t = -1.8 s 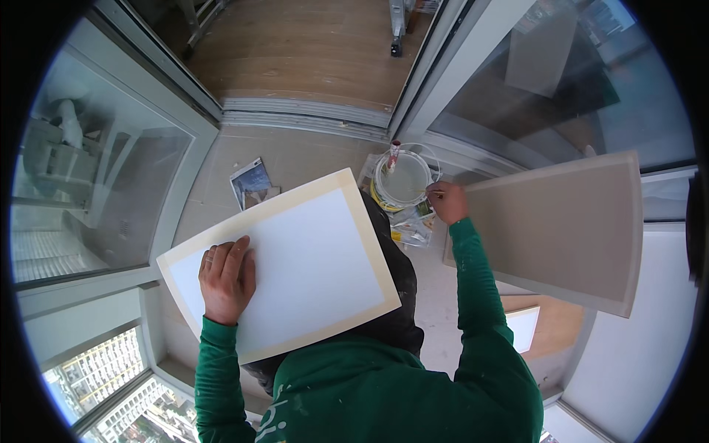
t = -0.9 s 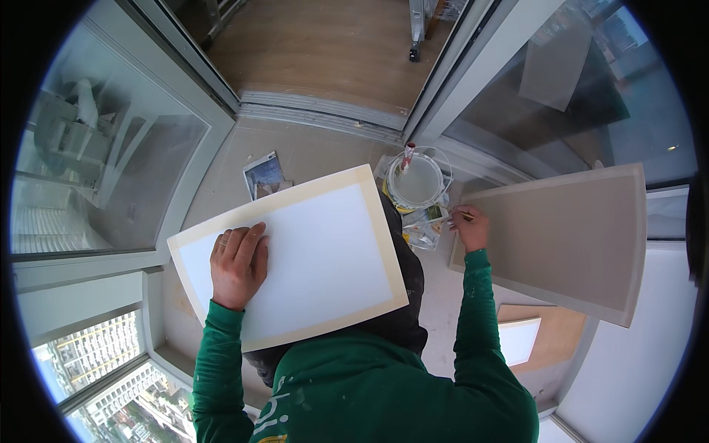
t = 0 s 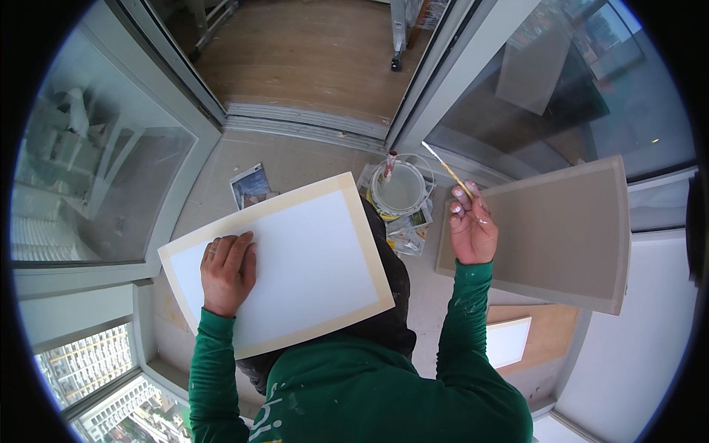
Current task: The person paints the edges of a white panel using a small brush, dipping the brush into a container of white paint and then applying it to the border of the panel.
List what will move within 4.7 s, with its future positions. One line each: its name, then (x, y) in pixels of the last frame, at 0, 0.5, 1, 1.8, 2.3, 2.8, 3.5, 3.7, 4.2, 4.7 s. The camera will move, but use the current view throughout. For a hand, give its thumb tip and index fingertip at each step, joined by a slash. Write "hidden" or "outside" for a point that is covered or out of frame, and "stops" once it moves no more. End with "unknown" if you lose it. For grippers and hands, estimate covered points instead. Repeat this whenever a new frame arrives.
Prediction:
small wooden-handled paintbrush: (452, 174) (453, 185) (418, 171) (415, 169) (411, 167) stops
right hand: (481, 199)/(467, 182) (479, 191)/(470, 188) (418, 170)/(414, 166) (400, 173)/(400, 164) (397, 174)/(394, 166) (394, 173)/(392, 166) stops

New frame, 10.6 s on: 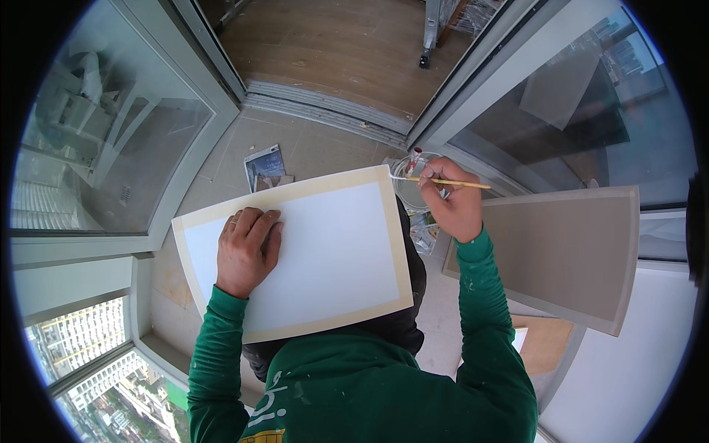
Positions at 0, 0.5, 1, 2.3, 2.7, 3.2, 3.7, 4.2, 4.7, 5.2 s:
small wooden-handled paintbrush: (441, 182) (445, 186) (441, 175) (441, 173) (448, 168) (427, 176) (410, 188) (413, 198) (429, 209) (423, 226)
right hand: (423, 179)/(424, 177) (428, 189)/(429, 184) (425, 178)/(425, 175) (426, 174)/(424, 170) (442, 158)/(433, 159) (428, 167)/(409, 151) (408, 182)/(392, 163) (411, 194)/(395, 176) (431, 203)/(411, 188) (418, 217)/(408, 204)

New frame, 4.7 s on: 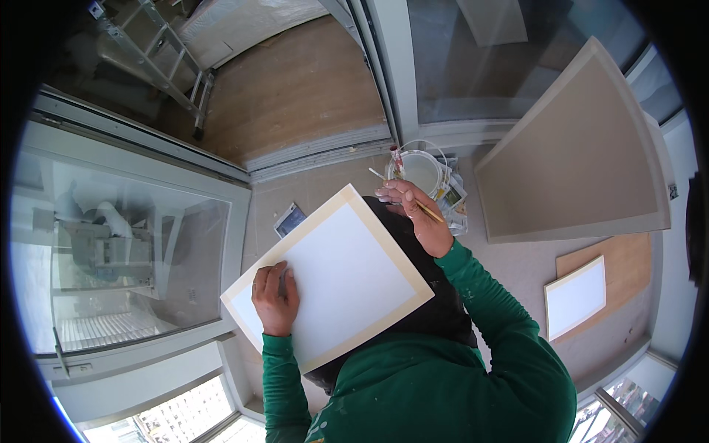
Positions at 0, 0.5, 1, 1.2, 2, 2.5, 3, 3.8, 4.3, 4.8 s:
small wooden-handled paintbrush: (409, 197) (419, 214) (429, 170) (433, 170) (448, 169) (458, 168) (449, 184) hidden hidden hidden
white panel with masking tape border: (329, 278) (325, 278) (326, 283) (331, 281) (335, 278) (333, 277) (329, 269) (321, 248) stops
left hand: (286, 272)/(283, 264) (285, 274)/(282, 267) (285, 275)/(283, 268) (289, 271)/(286, 264) (290, 270)/(286, 262) (290, 271)/(286, 264) (283, 269)/(282, 264) outside unknown
right hand: (404, 192)/(386, 187) (407, 208)/(398, 201) (422, 173)/(422, 170) (416, 182)/(419, 176) (422, 178)/(426, 172) (443, 174)/(443, 174) (439, 186)/(440, 182) (442, 182)/(444, 182) (423, 161)/(422, 160) (453, 161)/(449, 159)

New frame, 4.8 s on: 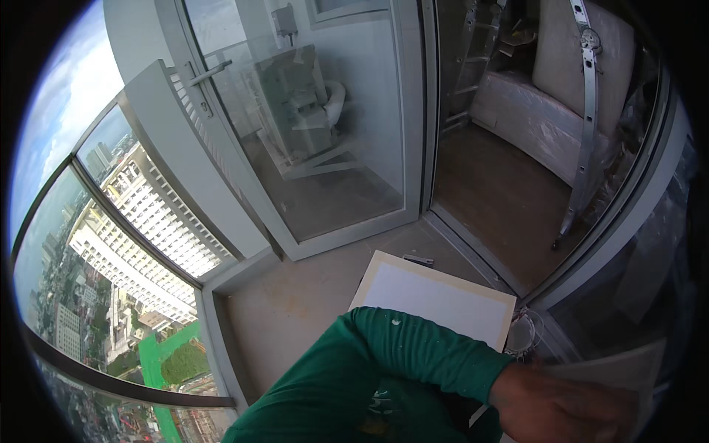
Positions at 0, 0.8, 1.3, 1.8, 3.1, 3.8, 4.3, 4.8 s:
small wooden-handled paintbrush: hidden (532, 364) (527, 369) (526, 370) (546, 345) (539, 335) stops
white panel with masking tape border: (434, 310) (421, 327) (419, 330) (422, 329) (423, 332) (423, 335) hidden hidden
right hand: (541, 349)/(541, 346) (527, 354)/(528, 353) (521, 360)/(522, 359) (522, 365)/(525, 364) (540, 342)/(543, 338) (529, 330)/(532, 327) stops

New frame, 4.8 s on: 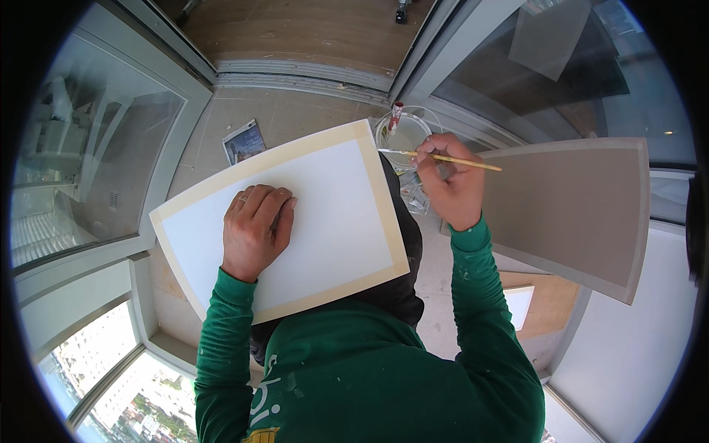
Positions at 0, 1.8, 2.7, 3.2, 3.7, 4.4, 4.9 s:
small wooden-handled paintbrush: (440, 157) (441, 170) (439, 172) (434, 162) (440, 177) (436, 170) (437, 164)
right hand: (419, 157)/(420, 152) (420, 167)/(422, 163) (419, 170)/(421, 166) (415, 160)/(414, 154) (420, 173)/(421, 169) (416, 167)/(416, 162) (418, 162)/(420, 157)

